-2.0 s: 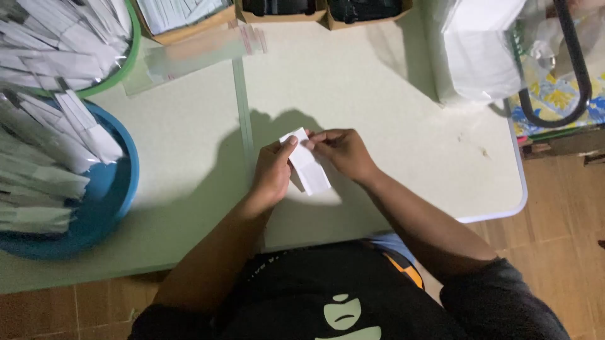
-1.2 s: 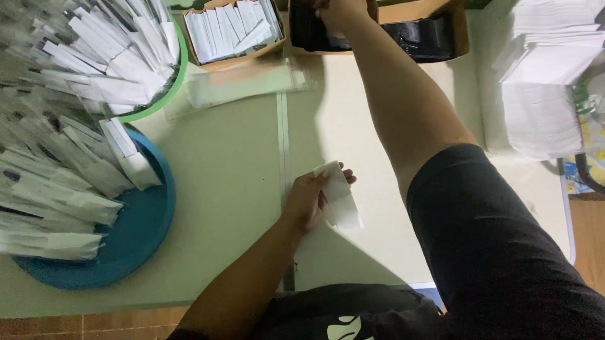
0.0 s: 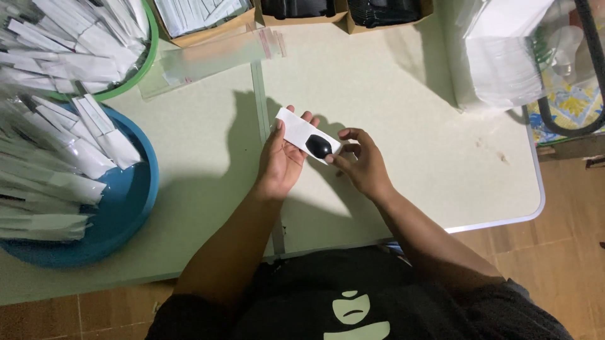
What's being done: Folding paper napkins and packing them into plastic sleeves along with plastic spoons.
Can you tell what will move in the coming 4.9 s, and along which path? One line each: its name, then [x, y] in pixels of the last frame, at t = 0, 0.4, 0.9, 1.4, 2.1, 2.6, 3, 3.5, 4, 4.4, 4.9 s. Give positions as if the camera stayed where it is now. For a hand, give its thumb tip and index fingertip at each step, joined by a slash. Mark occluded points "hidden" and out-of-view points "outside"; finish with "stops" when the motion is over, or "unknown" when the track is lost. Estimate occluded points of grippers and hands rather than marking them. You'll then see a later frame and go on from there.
white paper napkin: [304, 134] [313, 140] [312, 138] [297, 119] [312, 127] [311, 126] [308, 131] [311, 131] [309, 131] [308, 132] [333, 157]
black plastic spoon: [327, 152] [329, 153] hidden hidden [328, 133] [328, 133] [330, 142] [329, 148] [335, 158] [340, 166] [347, 177]
black plastic fork: hidden hidden hidden hidden hidden outside [335, 133] [342, 149] [327, 143] [327, 145] [344, 178]
left hand: [278, 122]/[291, 108] [310, 139]/[312, 115] [312, 141]/[317, 123] [307, 127]/[304, 117] [290, 125]/[301, 118] [290, 125]/[306, 117] [289, 123]/[298, 119] [312, 128]/[313, 120] [308, 129]/[313, 124] [314, 125]/[318, 125] [341, 159]/[344, 146]
right hand: [326, 158]/[340, 137] [323, 152]/[337, 127] [326, 151]/[336, 126] [314, 128]/[315, 124] [388, 1]/outside outside [354, 137]/[346, 133] [355, 156]/[349, 149] [337, 151]/[335, 145] [334, 151]/[333, 147] [331, 153]/[334, 148]

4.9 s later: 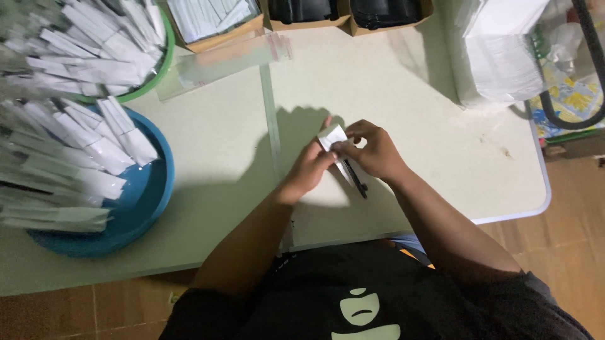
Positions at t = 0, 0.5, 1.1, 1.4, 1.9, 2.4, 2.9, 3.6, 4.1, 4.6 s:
white paper napkin: [337, 149] [368, 158] [369, 158] [378, 157] [427, 178] [420, 197] [422, 204] [405, 205] [399, 201] [377, 192]
black plastic spoon: [352, 168] [375, 175] [376, 173] [384, 175] [409, 188] [453, 210] [463, 211] hidden hidden [395, 205]
black plastic fork: [349, 169] [373, 176] [374, 176] [382, 175] [447, 204] [446, 214] [454, 218] [460, 217] [454, 216] [392, 208]
clear plastic sleeve: hidden hidden [247, 63] [264, 90] [323, 196] [333, 208] [341, 210] [349, 221] [349, 219] [325, 162]
left hand: [345, 150]/[348, 139] [250, 69]/[247, 50] [254, 62]/[256, 62] [275, 63]/[277, 65] [327, 183]/[329, 179] [338, 204]/[345, 203] [343, 205]/[351, 203] [354, 214]/[361, 213] [352, 212]/[356, 215] [330, 161]/[331, 134]
right hand: [336, 146]/[339, 142] [358, 147]/[360, 146] [361, 148]/[362, 147] [370, 146]/[371, 147] [417, 180]/[415, 166] [413, 194]/[404, 186] [419, 209]/[410, 203] [416, 208]/[419, 206] [416, 205]/[410, 198] [369, 187]/[366, 182]

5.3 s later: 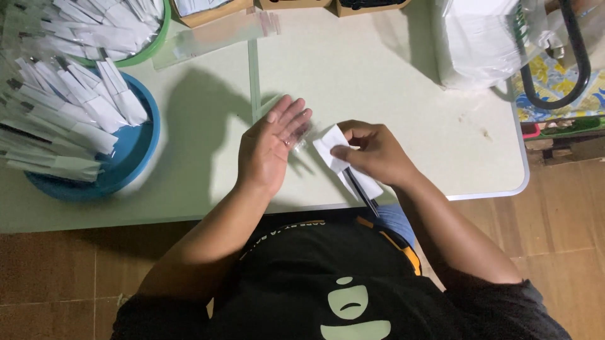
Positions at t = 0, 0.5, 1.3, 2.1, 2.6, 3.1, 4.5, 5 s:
white paper napkin: [344, 162] [346, 173] [346, 171] [347, 170] [346, 172] [342, 174] [336, 174] [315, 148]
black plastic spoon: [357, 182] [361, 191] [359, 189] [362, 187] [357, 191] [354, 192] [343, 192] [327, 163]
black plastic fork: [355, 183] [358, 192] [359, 190] [360, 188] [356, 192] [353, 193] [343, 194] [328, 165]
clear plastic sleeve: [287, 126] [295, 121] [299, 124] [302, 132] [303, 131] [305, 130] [307, 135] [271, 116]
left hand: [274, 116]/[287, 97] [293, 130]/[310, 110] [304, 138]/[318, 113] [296, 131]/[320, 116] [309, 136]/[324, 118] [310, 138]/[318, 117] [325, 158]/[322, 120] [300, 140]/[278, 93]
right hand: [333, 153]/[336, 150] [336, 166]/[335, 161] [335, 162]/[337, 158] [337, 163]/[339, 158] [336, 166]/[340, 162] [335, 167]/[339, 166] [326, 165]/[328, 157] [325, 175]/[326, 156]

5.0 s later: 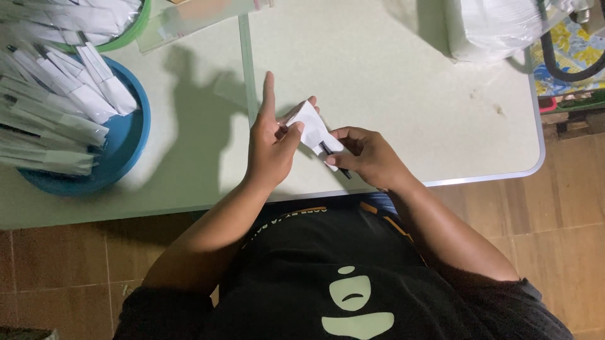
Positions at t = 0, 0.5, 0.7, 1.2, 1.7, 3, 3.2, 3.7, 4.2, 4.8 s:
white paper napkin: [314, 134] [317, 142] [314, 138] [312, 137] [307, 134] [299, 124] [300, 122] [294, 113] [290, 118] [292, 120]
black plastic spoon: [327, 149] [330, 153] [328, 151] [325, 150] [322, 147] [311, 137] [312, 135] [309, 129] stops
black plastic fork: [328, 151] [330, 155] [329, 153] [325, 151] [323, 149] [311, 139] [312, 136] [309, 131] stops
clear plastic sleeve: [265, 102] [273, 102] [267, 95] [273, 99] [264, 90] [255, 88] [258, 90] [292, 113] [290, 120] [296, 126]
left hand: [297, 127]/[271, 76] [303, 130]/[274, 76] [283, 105]/[280, 79] [300, 120]/[256, 71] [283, 113]/[270, 78] [269, 99]/[245, 63] [274, 101]/[250, 65] [301, 121]/[293, 94] [265, 97]/[258, 72] [276, 103]/[274, 77]
right hand: [326, 162]/[327, 142] [332, 162]/[333, 155] [329, 162]/[333, 154] [326, 163]/[330, 152] [325, 161]/[329, 149] [336, 164]/[332, 158] [338, 159]/[335, 156] [332, 160]/[347, 146] [337, 157]/[347, 145] [339, 154]/[350, 143]

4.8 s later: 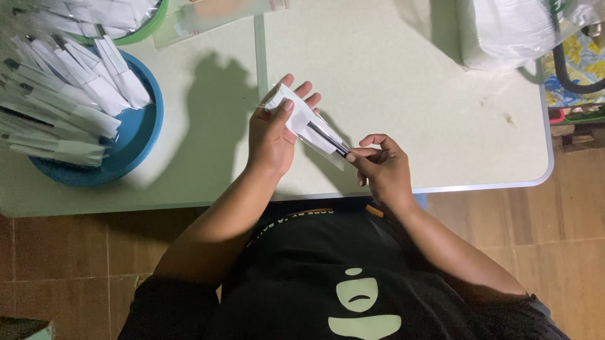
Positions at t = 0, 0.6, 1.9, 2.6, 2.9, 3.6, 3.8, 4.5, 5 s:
white paper napkin: [304, 121] [293, 112] [240, 67] [246, 65] [247, 64] [246, 66] [247, 66] [249, 67] [255, 69]
black plastic spoon: [317, 129] [306, 122] [254, 74] [258, 68] [258, 68] [256, 70] [256, 70] [262, 71] [271, 70]
black plastic fork: [317, 131] [307, 123] [255, 74] [259, 69] [259, 70] [257, 71] [257, 71] [263, 72] [272, 70]
clear plastic sleeve: [308, 127] [302, 120] [251, 73] [257, 69] [258, 69] [260, 72] [257, 71] [260, 72] [271, 73]
small white toothpick packet: hidden hidden hidden [317, 56] [319, 92] [287, 82] [275, 77] [265, 77] [276, 78]
left hand: [290, 103]/[289, 77] [282, 103]/[281, 74] [231, 64]/[245, 51] [237, 66]/[241, 45] [238, 67]/[238, 44] [241, 68]/[241, 44] [241, 69]/[242, 45] [241, 69]/[248, 47] [233, 72]/[263, 52]
right hand: [349, 156]/[361, 146] [342, 147]/[352, 134] outside [339, 63]/[339, 62] [333, 102]/[337, 98] [304, 93]/[307, 91] [296, 90]/[297, 88] [281, 91]/[292, 83] [302, 80]/[304, 80]

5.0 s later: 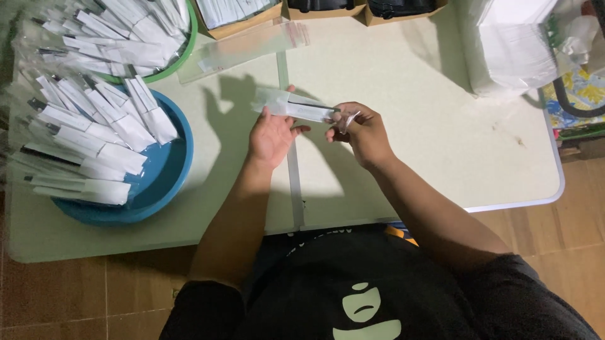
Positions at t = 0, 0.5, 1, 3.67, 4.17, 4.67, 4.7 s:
white paper napkin: [285, 105] [337, 158] [294, 153] hidden hidden hidden hidden
black plastic spoon: [302, 105] [349, 149] [286, 140] hidden hidden hidden hidden
black plastic fork: [302, 105] [350, 149] [286, 138] hidden hidden hidden hidden
clear plastic sleeve: [302, 108] [349, 153] [292, 147] hidden hidden hidden hidden
small white toothpick packet: [306, 112] [353, 156] [294, 139] hidden hidden hidden hidden
white paper napkin: hidden hidden hidden hidden [470, 56] [387, 152] [377, 148]
left hand: [265, 108]/[290, 88] [330, 159]/[334, 129] [302, 166]/[293, 156] [311, 172]/[293, 155] [330, 173]/[327, 158] [367, 148]/[367, 134] [367, 148]/[366, 135]
right hand: [334, 114]/[333, 114] [379, 146]/[380, 142] [386, 150]/[381, 150] unknown

